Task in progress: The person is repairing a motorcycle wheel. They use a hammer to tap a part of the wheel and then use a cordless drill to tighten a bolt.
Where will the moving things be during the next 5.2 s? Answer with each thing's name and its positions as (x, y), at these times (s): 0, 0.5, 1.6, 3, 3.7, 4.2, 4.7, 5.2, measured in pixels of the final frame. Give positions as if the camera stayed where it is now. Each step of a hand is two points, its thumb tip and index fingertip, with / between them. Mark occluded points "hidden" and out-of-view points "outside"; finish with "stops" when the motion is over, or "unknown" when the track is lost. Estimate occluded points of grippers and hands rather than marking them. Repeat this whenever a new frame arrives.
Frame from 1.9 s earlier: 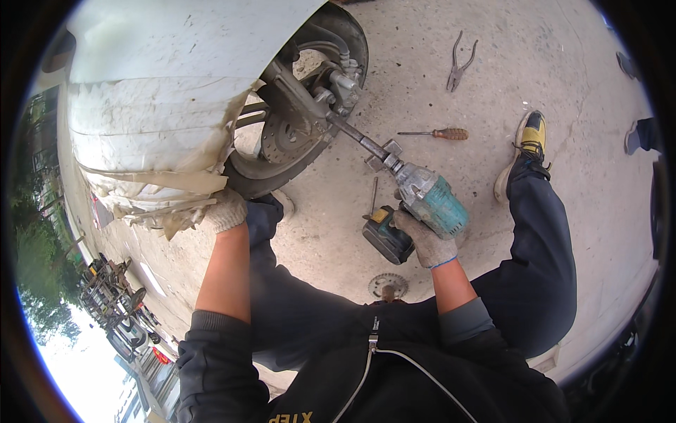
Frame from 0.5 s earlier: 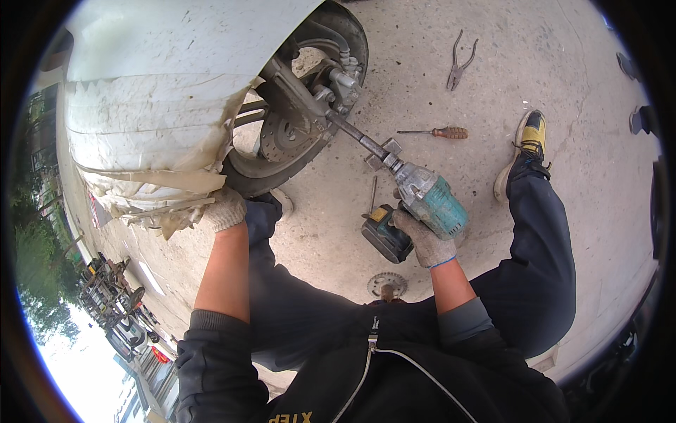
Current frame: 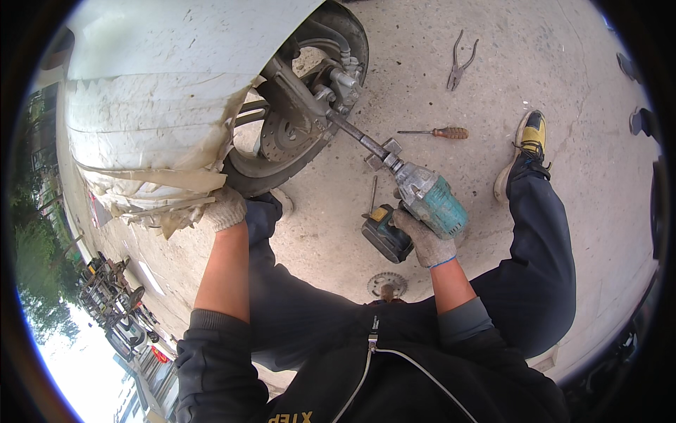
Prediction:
left hand: (223, 172)/(198, 168) (220, 173)/(201, 167) (217, 176)/(204, 170) (219, 173)/(200, 166) (219, 174)/(198, 166) (222, 172)/(198, 167) (224, 174)/(201, 168) (234, 187)/(223, 179)
right hand: (394, 217)/(397, 195) (395, 218)/(397, 194) (394, 217)/(397, 194) (393, 218)/(398, 194) (395, 212)/(398, 198) (397, 208)/(399, 199) (397, 210)/(402, 193) (389, 203)/(395, 191)

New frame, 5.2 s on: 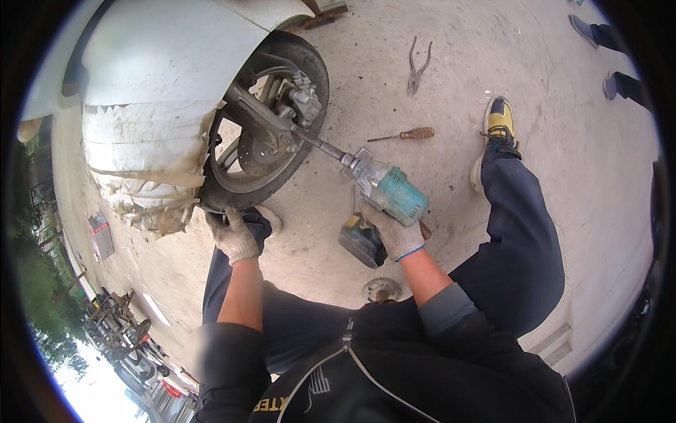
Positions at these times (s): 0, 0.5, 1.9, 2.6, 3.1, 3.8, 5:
left hand: (223, 205)/(214, 200) (212, 175)/(194, 168) (212, 197)/(204, 191) (214, 158)/(199, 148) (217, 172)/(200, 160) stops

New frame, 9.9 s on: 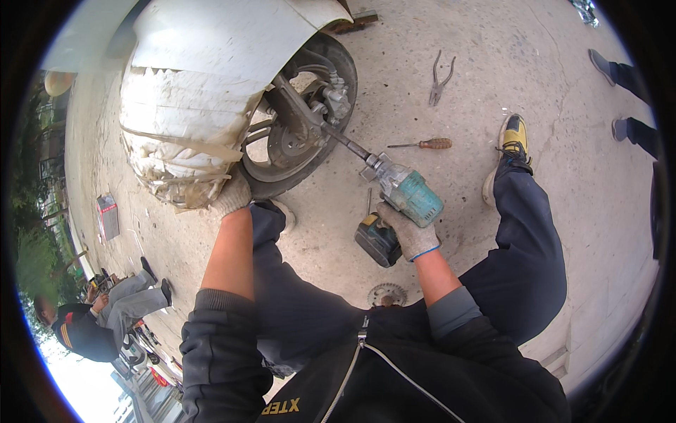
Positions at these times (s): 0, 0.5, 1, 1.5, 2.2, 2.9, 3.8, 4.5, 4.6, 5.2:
teal cordless impact drill: (401, 194) (402, 194) (402, 194) (402, 194) (402, 194) (404, 196) (417, 214) (415, 213) (412, 214) (410, 217)
left hand: (233, 166)/(222, 148) (236, 168)/(224, 151) (235, 169)/(224, 151) (235, 170)/(224, 152) (234, 171)/(223, 151) (240, 163)/(230, 151) (243, 162)/(236, 126) (223, 165)/(225, 128) (223, 168)/(225, 132) (209, 159)/(219, 122)
right hand: (379, 208)/(384, 195) (379, 206)/(384, 195) (379, 206)/(383, 198) (379, 206)/(384, 199) (378, 207)/(383, 200) (382, 207)/(386, 193) (415, 190)/(411, 186) (413, 191)/(411, 188) stops

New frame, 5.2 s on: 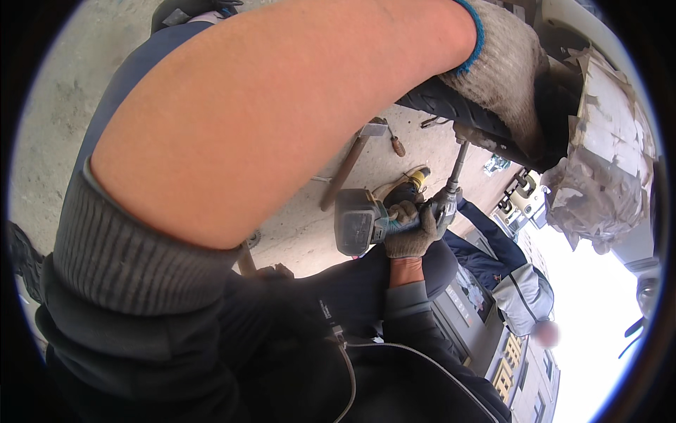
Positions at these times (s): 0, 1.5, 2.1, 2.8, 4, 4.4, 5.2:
teal cordless impact drill: (408, 217) (405, 203) (409, 203) (407, 199) (391, 188) stops
steel hammer with wooden handle: (364, 141) (364, 141) (364, 141) (364, 141) (373, 135) (359, 124) (475, 158)
left hand: (560, 144)/(556, 106) (411, 11)/outside outside (460, 60)/(464, 12) (442, 7)/outside (465, 12)/outside (493, 46)/(520, 9)
right hand: (432, 210)/(422, 199) (410, 196)/(406, 188) (408, 191)/(407, 183) (403, 189)/(403, 181) (356, 140)/(368, 133) (344, 130)/(345, 126) (470, 140)/(476, 132)

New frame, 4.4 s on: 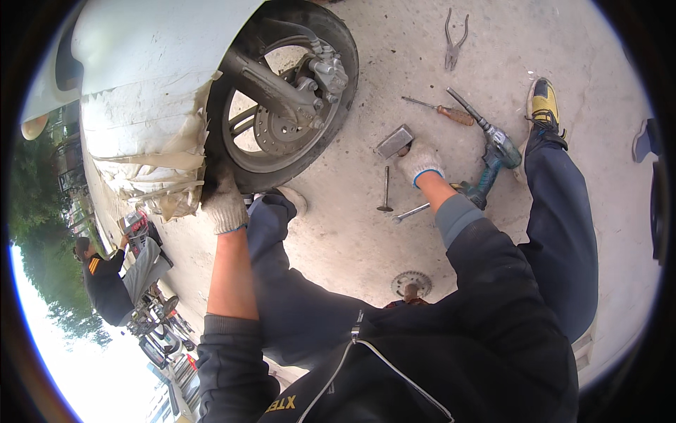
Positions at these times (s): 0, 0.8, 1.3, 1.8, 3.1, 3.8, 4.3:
steel hammer with wooden handle: (398, 145) (361, 88) (371, 91) (370, 90) (362, 103) (395, 109) (378, 105)
right hand: (402, 157)/(413, 149) (341, 93)/(343, 76) (354, 95)/(356, 80) (350, 99)/(352, 84) (346, 110)/(344, 101) (361, 112)/(361, 102) (357, 109)/(360, 94)

